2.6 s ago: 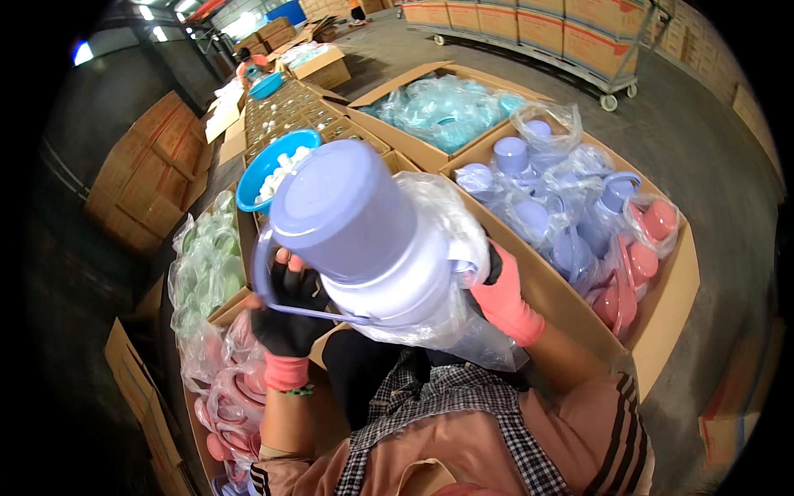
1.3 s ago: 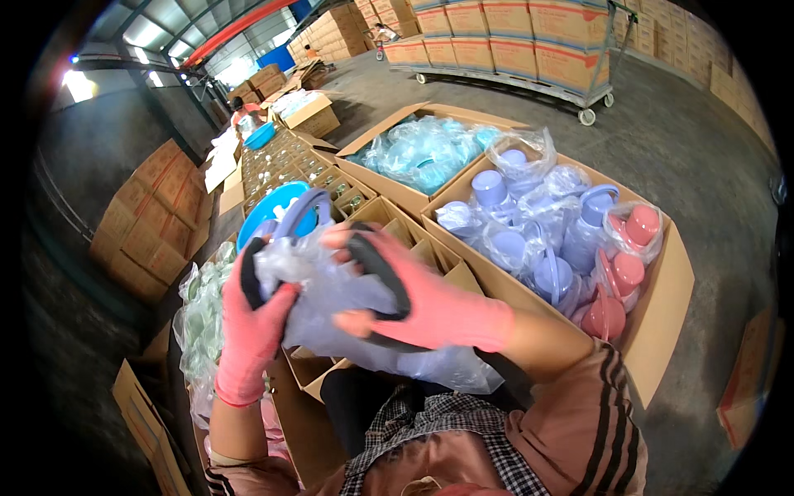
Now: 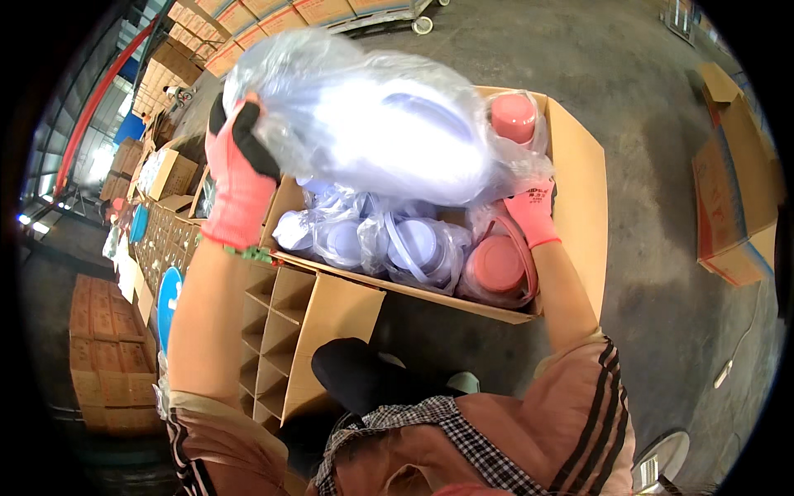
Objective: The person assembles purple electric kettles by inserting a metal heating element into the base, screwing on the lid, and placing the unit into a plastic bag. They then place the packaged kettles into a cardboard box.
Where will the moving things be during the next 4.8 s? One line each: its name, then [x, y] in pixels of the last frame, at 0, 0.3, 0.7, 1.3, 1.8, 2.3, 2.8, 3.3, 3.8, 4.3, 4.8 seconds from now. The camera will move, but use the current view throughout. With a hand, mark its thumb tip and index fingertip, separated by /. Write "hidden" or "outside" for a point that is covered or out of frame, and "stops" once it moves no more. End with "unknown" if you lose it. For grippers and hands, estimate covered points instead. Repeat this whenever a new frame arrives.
purple kettle with cap: [378, 136] [352, 167] [446, 186] [420, 180] [420, 180] hidden hidden hidden hidden hidden hidden
clear plastic bag: [360, 112] [336, 156] [451, 194] [414, 192] [414, 192] hidden hidden hidden hidden hidden hidden
purple kettle body with handle: [450, 142] [450, 142] [450, 142] [450, 142] [450, 142] [454, 132] [447, 129] [172, 305] [224, 452] [300, 431] [320, 412]
clear plastic bag: hidden hidden hidden hidden hidden hidden [457, 146] [267, 246] [223, 481] [233, 405] [229, 401]
purple cup-shaped lid: [445, 123] [445, 123] [445, 123] [445, 123] [445, 123] [455, 114] [436, 111] [122, 259] [173, 478] [325, 460] [402, 421]
round purple base with black center: hidden hidden hidden hidden hidden hidden hidden hidden [225, 486] [258, 446] [251, 417]
left hand: [241, 102]/[246, 95] [260, 145]/[248, 128] [425, 196]/[413, 173] [311, 394]/[298, 372] [332, 461]/[317, 449] [329, 460]/[315, 452] [333, 468]/[319, 461] [313, 450]/[298, 443] [239, 463]/[238, 443] [254, 416]/[255, 411] [244, 408]/[260, 409]
right hand: [503, 188]/[512, 165] [509, 191]/[517, 170] [511, 192]/[516, 171] [477, 178]/[483, 167] [533, 115]/[537, 105] [431, 109]/[435, 117] [440, 91]/[439, 98] [94, 192]/[119, 193] [147, 462]/[148, 443] [249, 392]/[278, 370] [247, 364]/[258, 379]

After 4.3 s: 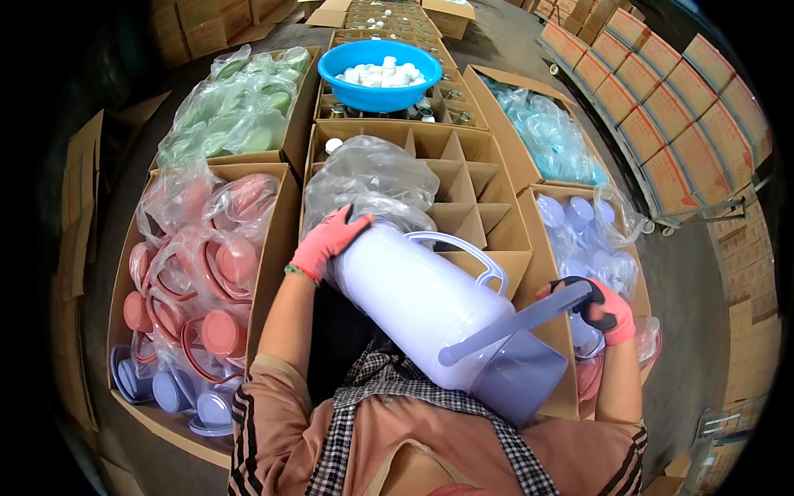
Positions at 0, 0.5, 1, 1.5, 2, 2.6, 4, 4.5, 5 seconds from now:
purple kettle body with handle: [422, 304] [437, 310] [434, 314] [413, 301] [475, 265] [424, 257] [402, 288] [408, 286] [408, 286]
clear plastic bag: [370, 188] [384, 187] [369, 196] [341, 201] stops
purple cup-shaped lid: [521, 378] [529, 398] [543, 387] [531, 384] [523, 360] hidden hidden hidden hidden
round purple base with black center: [354, 248] [387, 225] [375, 254] [365, 237] [527, 195] [445, 166] [402, 219] [418, 171] [352, 146]
left hand: [367, 221]/[347, 211] [373, 205]/[373, 224] [307, 226]/[301, 234] [304, 242]/[285, 222] [388, 348]/[405, 353] [341, 241]/[328, 206] [378, 218]/[371, 195] [395, 214]/[392, 173] [364, 171]/[353, 165]
right hand: [604, 304]/[556, 291] [500, 230]/[480, 243] [469, 268]/[454, 270] [458, 350]/[442, 326] [515, 296]/[507, 284] [434, 348]/[431, 323] [454, 203]/[437, 201] [510, 145]/[469, 122] [364, 133]/[375, 151]

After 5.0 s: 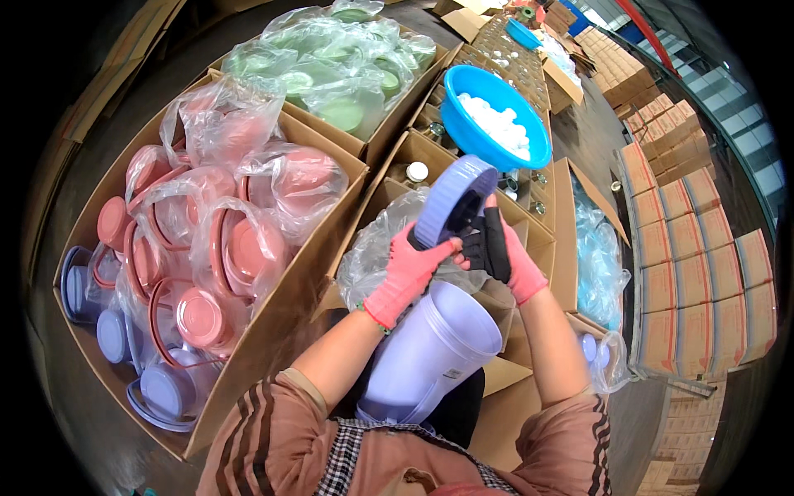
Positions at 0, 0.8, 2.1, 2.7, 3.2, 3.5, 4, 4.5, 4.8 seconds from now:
purple kettle body with handle: [426, 353] [426, 353] [426, 367] [434, 369] [443, 375] [443, 375] [441, 385] [447, 390] [446, 390]
round purple base with black center: [455, 202] [365, 171] [357, 211] [375, 274] [488, 262] [455, 302] [469, 323] [476, 326] [474, 328]
shiny silver inner liner: [416, 177] [411, 168] [496, 222] [460, 313] [456, 323] hidden hidden hidden hidden
left hand: [456, 243]/[443, 222] [358, 188]/[351, 181] [421, 209]/[445, 205] [412, 279]/[428, 285] [451, 256]/[468, 206] [424, 283]/[427, 264] [416, 349]/[445, 299] [425, 364]/[457, 319] [425, 368]/[459, 328]
right hand: [480, 202]/[469, 217] [402, 165]/[421, 150] [497, 318]/[509, 279] [469, 334]/[475, 300] [558, 262]/[514, 245] [507, 293]/[476, 287] [471, 376]/[499, 333] [474, 379]/[500, 341] [470, 379]/[490, 346]

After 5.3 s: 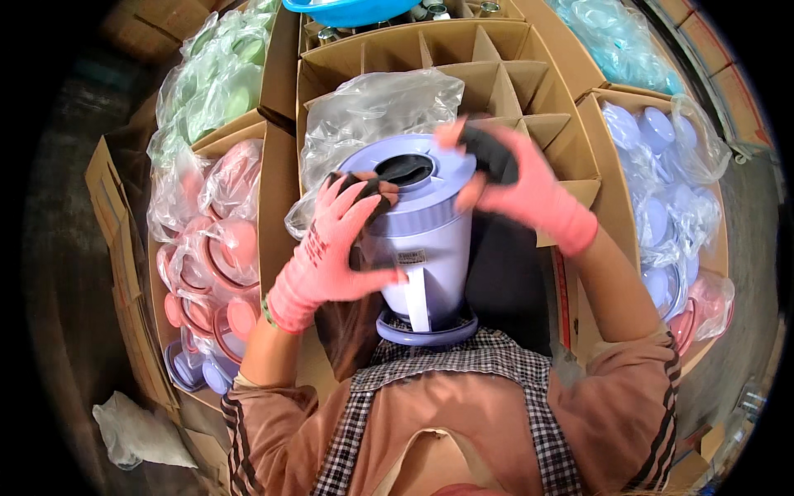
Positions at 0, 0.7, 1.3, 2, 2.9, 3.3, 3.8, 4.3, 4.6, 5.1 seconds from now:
purple kettle body with handle: [419, 267] [412, 258] [423, 274] [418, 274] [422, 269] [423, 265] [424, 260] [429, 264] [437, 263] [436, 258]
round purple base with black center: [404, 179] [397, 181] [377, 217] [388, 198] [405, 182] [399, 180] [402, 178] [421, 179] [435, 188] [422, 186]
left hand: [401, 258]/[386, 199] [363, 137]/[369, 153] [396, 133]/[390, 143] [350, 154]/[354, 147] [394, 250]/[379, 206] [422, 258]/[396, 199] [428, 258]/[403, 202] [338, 164]/[355, 153] [366, 169]/[398, 157] [362, 183]/[337, 149]
right hand: [462, 173]/[449, 137] [434, 133]/[441, 160] [429, 140]/[427, 176] [450, 149]/[444, 168] [464, 235]/[454, 176] [467, 218]/[450, 160] [461, 161]/[452, 127] [462, 139]/[456, 128] [439, 194]/[442, 178] [410, 177]/[439, 173]

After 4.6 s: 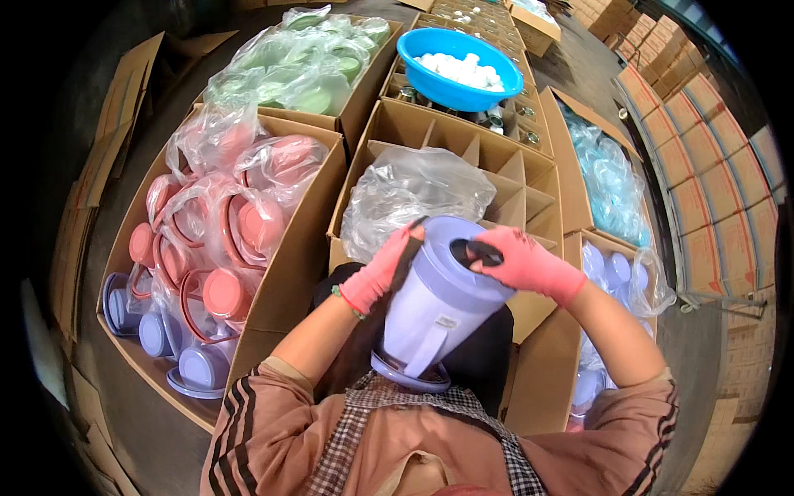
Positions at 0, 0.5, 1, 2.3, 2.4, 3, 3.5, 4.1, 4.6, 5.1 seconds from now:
purple kettle body with handle: [434, 316] [435, 313] [425, 330] [433, 329] [433, 329] [424, 299] [457, 282] [510, 314] [589, 360] [638, 411]
clear plastic bag: [413, 192] [413, 192] [432, 176] [476, 195] [453, 233] [402, 254] [465, 232] [519, 291] [585, 381] [613, 442]
round purple base with black center: [465, 258] [461, 252] [463, 281] [454, 267] [454, 267] [433, 235] [487, 191] [564, 259] [609, 321] [637, 369]
left hand: [423, 222]/[440, 225] [406, 230]/[399, 194] [412, 127]/[400, 125] [397, 221]/[407, 207] [372, 274]/[386, 258] [420, 345]/[409, 335] [374, 321]/[371, 276] [342, 349]/[349, 309] [533, 353]/[545, 296] [557, 346]/[575, 308]
right hand: [476, 262]/[479, 253] [457, 242]/[472, 249] [456, 289]/[482, 284] [523, 280]/[516, 269] [501, 325]/[502, 306] [455, 314]/[453, 300] [449, 397]/[459, 383] [467, 308]/[474, 300] [594, 414]/[622, 392] [644, 459]/[659, 455]

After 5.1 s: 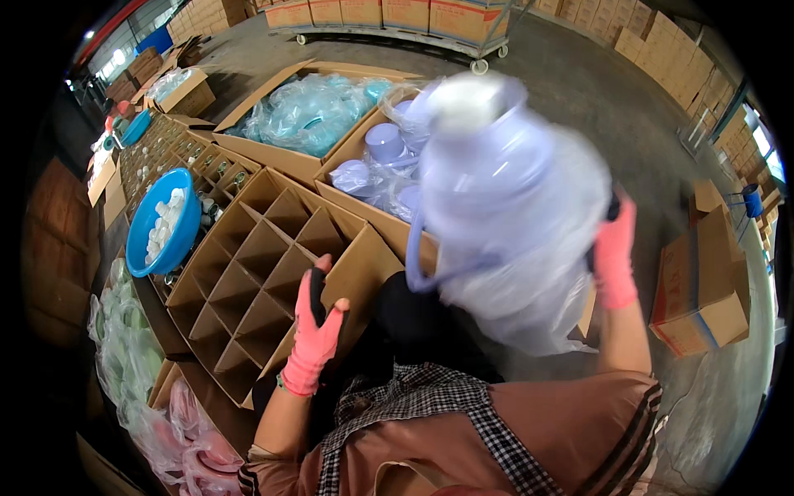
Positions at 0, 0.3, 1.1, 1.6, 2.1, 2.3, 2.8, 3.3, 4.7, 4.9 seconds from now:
purple kettle body with handle: [502, 205] [611, 143] [603, 143] [592, 161] [524, 160] [506, 161] [500, 158] stops
clear plastic bag: [527, 248] [591, 159] [578, 139] [562, 160] [513, 171] [499, 169] [494, 170] hidden hidden hidden
purple cup-shaped lid: [409, 335] [409, 335] [409, 335] [409, 335] [409, 335] [409, 335] [409, 335] [409, 335] [420, 331] [429, 324]
round purple base with black center: [474, 170] [517, 157] [522, 134] [522, 150] hidden hidden hidden hidden hidden hidden
left hand: [349, 299]/[327, 260] [390, 244]/[381, 222] [567, 74]/[571, 66] [492, 174]/[489, 164] [484, 165]/[470, 144] [481, 166]/[469, 145] [366, 323]/[363, 297] [376, 379]/[364, 379] [266, 441]/[249, 441] [275, 411]/[254, 411]
right hand: [583, 209]/[594, 181] [658, 186]/[656, 177] [621, 158]/[624, 157] [601, 189]/[604, 189] [531, 186]/[539, 186] [507, 191]/[515, 190] [539, 166]/[552, 165] [446, 309]/[444, 278] [415, 340]/[429, 322] [436, 306]/[443, 303]

